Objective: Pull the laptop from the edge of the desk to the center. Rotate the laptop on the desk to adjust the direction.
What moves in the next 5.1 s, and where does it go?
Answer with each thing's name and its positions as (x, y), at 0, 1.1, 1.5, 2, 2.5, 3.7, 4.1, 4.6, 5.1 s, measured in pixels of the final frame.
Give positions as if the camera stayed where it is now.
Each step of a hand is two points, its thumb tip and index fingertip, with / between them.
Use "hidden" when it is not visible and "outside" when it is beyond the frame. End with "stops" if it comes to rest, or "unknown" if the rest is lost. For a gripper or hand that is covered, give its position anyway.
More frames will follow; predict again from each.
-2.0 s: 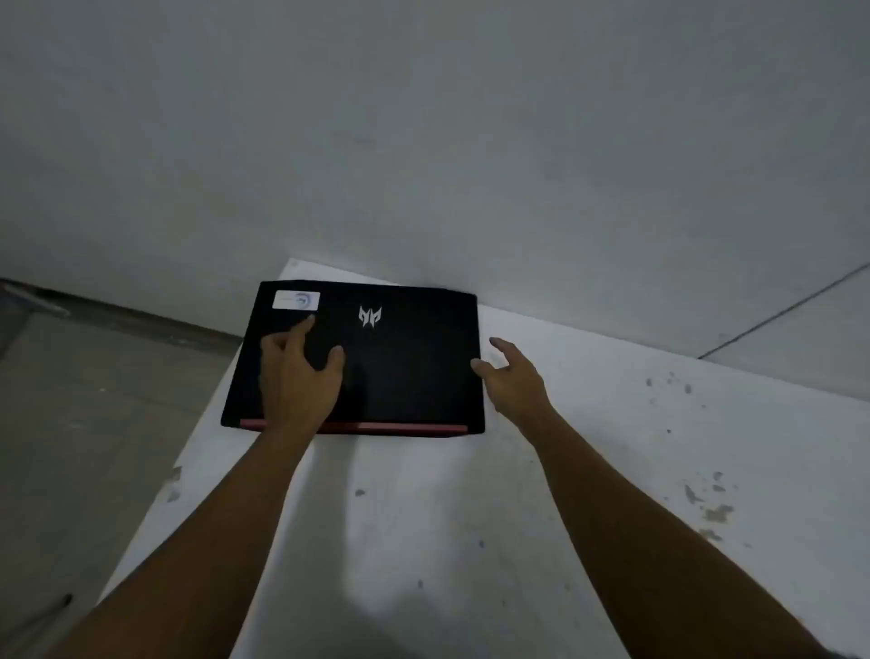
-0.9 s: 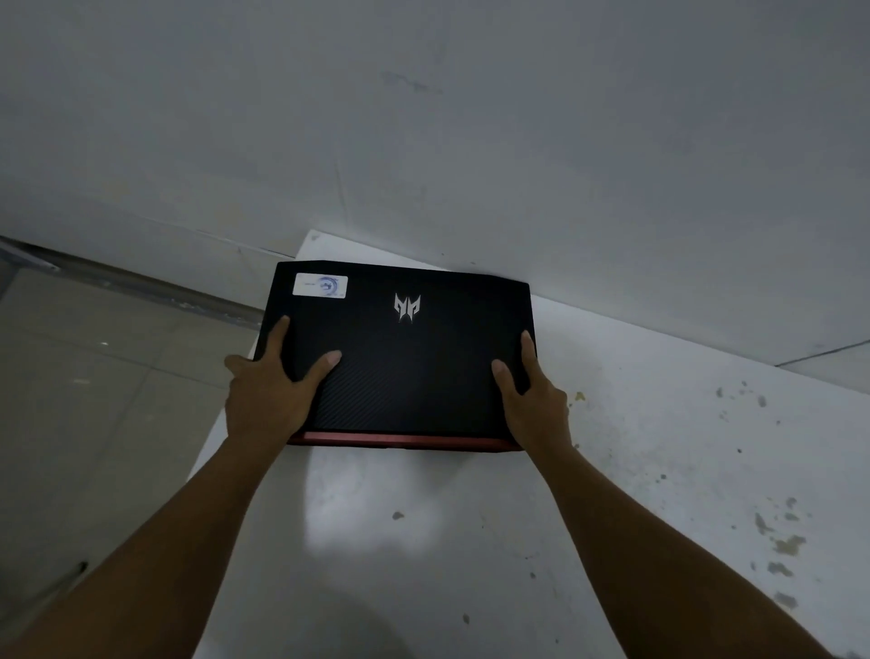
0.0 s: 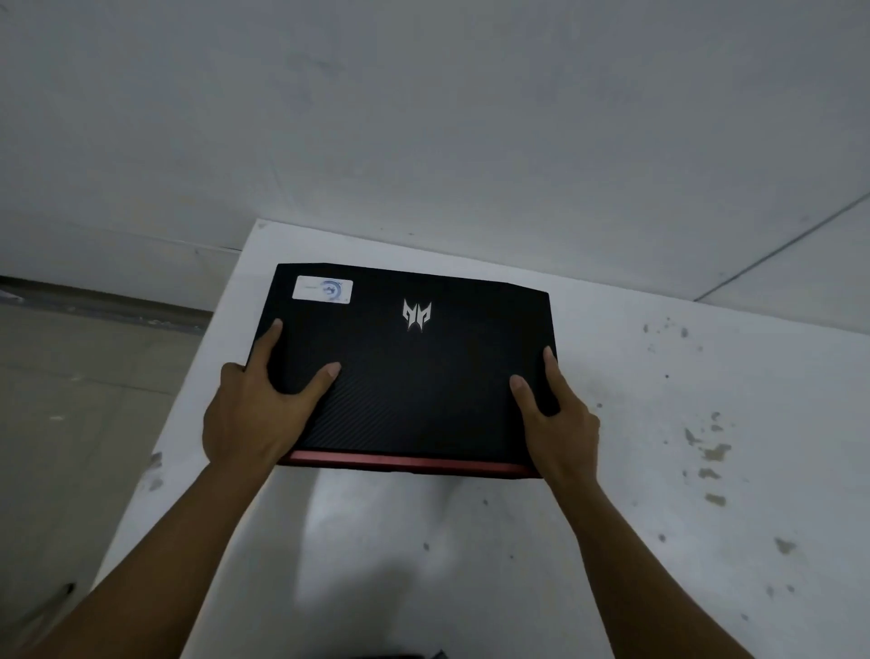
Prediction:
black laptop with red trim: (405, 367) (573, 543) (569, 607) outside outside (582, 658) outside outside (578, 630)
left hand: (335, 365)/(272, 317) (489, 527)/(427, 456) (472, 571)/(426, 498) (488, 647)/(447, 559) outside/(453, 567) (477, 654)/(453, 550) outside/(457, 567) outside/(501, 640) (534, 533)/(505, 460)
right hand: (520, 377)/(552, 346) (678, 540)/(706, 502) (687, 596)/(718, 550) outside/(752, 622) (704, 656)/(733, 605) (692, 630)/(721, 571) (691, 632)/(721, 576) outside outside/(692, 654)

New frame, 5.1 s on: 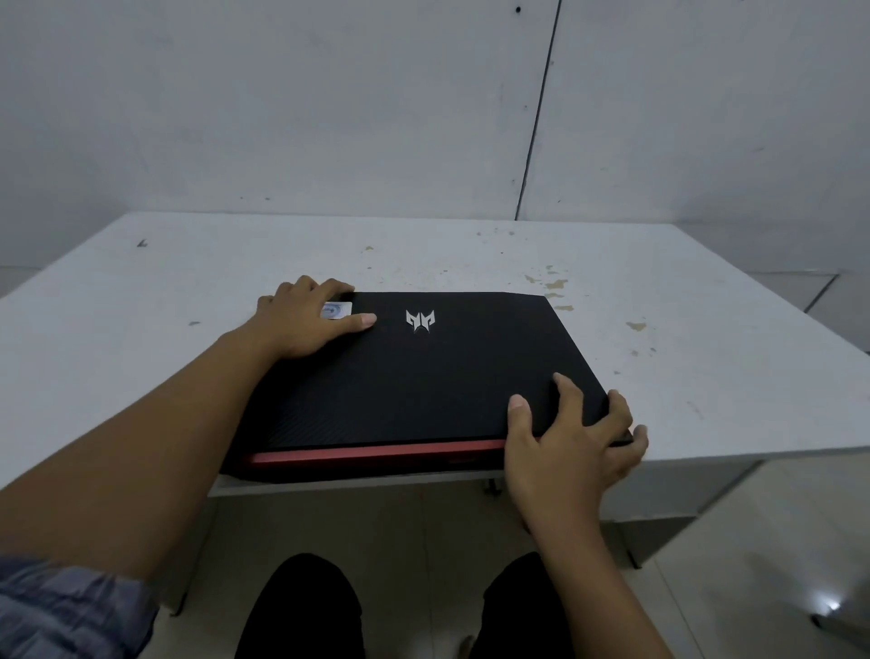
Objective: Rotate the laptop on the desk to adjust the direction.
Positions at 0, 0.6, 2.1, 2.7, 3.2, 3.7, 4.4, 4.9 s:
black laptop with red trim: (423, 367) (409, 362) (389, 362) (386, 362) (394, 356) (409, 349) (410, 349) (419, 352)
left hand: (371, 313)/(349, 294) (346, 317)/(305, 307) (313, 345)/(274, 344) (337, 310)/(292, 338) (326, 315)/(283, 350) (328, 304)/(296, 338) (321, 295)/(297, 310) (312, 322)/(280, 321)
right hand: (521, 402)/(555, 378) (516, 347)/(530, 331) (468, 323)/(494, 299) (419, 365)/(460, 337) (417, 370)/(441, 338) (453, 361)/(478, 327) (457, 389)/(483, 369) (510, 364)/(511, 350)

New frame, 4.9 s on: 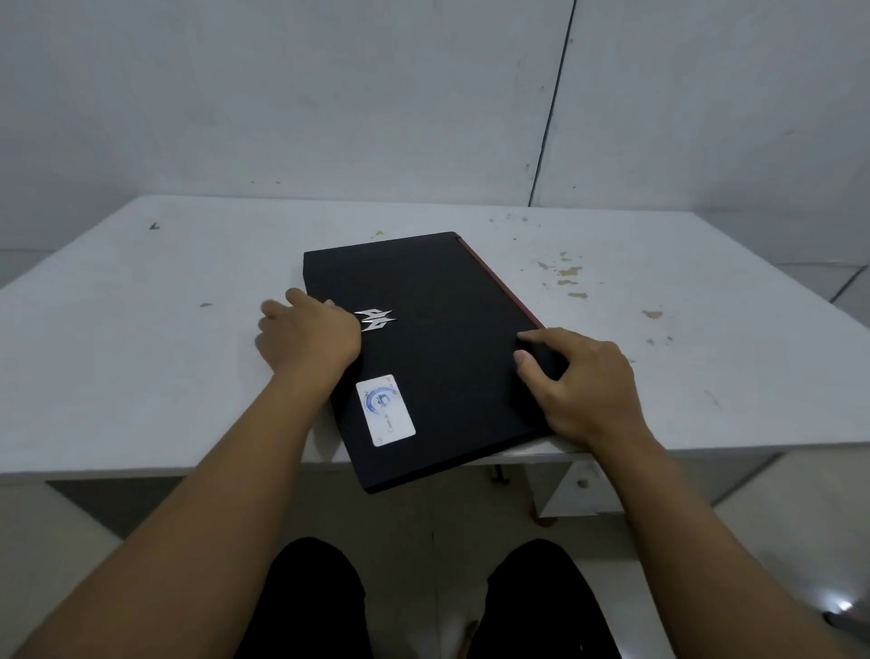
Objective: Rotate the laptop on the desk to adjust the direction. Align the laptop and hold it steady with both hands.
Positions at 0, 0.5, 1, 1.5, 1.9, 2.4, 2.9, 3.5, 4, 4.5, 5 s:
left hand: (323, 305)/(290, 304) (366, 258)/(353, 237) (368, 259)/(353, 252) (346, 267)/(322, 263) (346, 269)/(328, 265) (338, 274)/(310, 272) (327, 289)/(293, 289) (338, 278)/(313, 276) (324, 292)/(291, 290) (333, 331)/(294, 313) (331, 433)/(299, 330)
right hand: (523, 349)/(524, 335) (518, 375)/(547, 345) (528, 360)/(540, 340) (536, 334)/(547, 317) (471, 377)/(518, 345) (501, 362)/(521, 332) (522, 353)/(545, 318) (533, 360)/(538, 336) (546, 357)/(539, 336) (540, 356)/(538, 332) (517, 447)/(533, 338)

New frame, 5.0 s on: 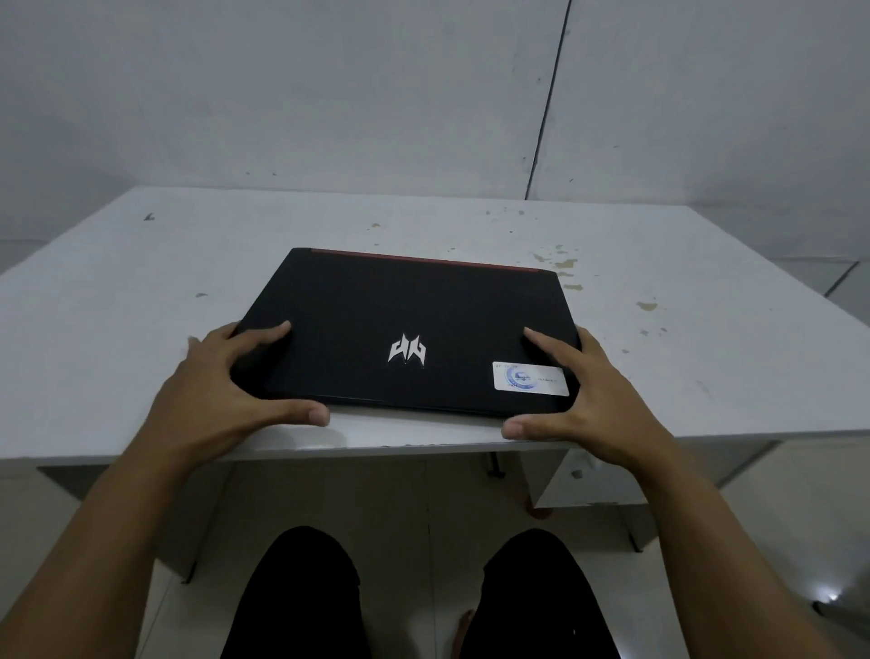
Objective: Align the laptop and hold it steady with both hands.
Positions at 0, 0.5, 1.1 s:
black laptop with red trim: (416, 326) (414, 337) (416, 351)
left hand: (324, 418)/(294, 318) (324, 472)/(293, 348) (327, 469)/(291, 380)
right hand: (509, 433)/(527, 327) (521, 462)/(530, 330) (532, 463)/(536, 338)

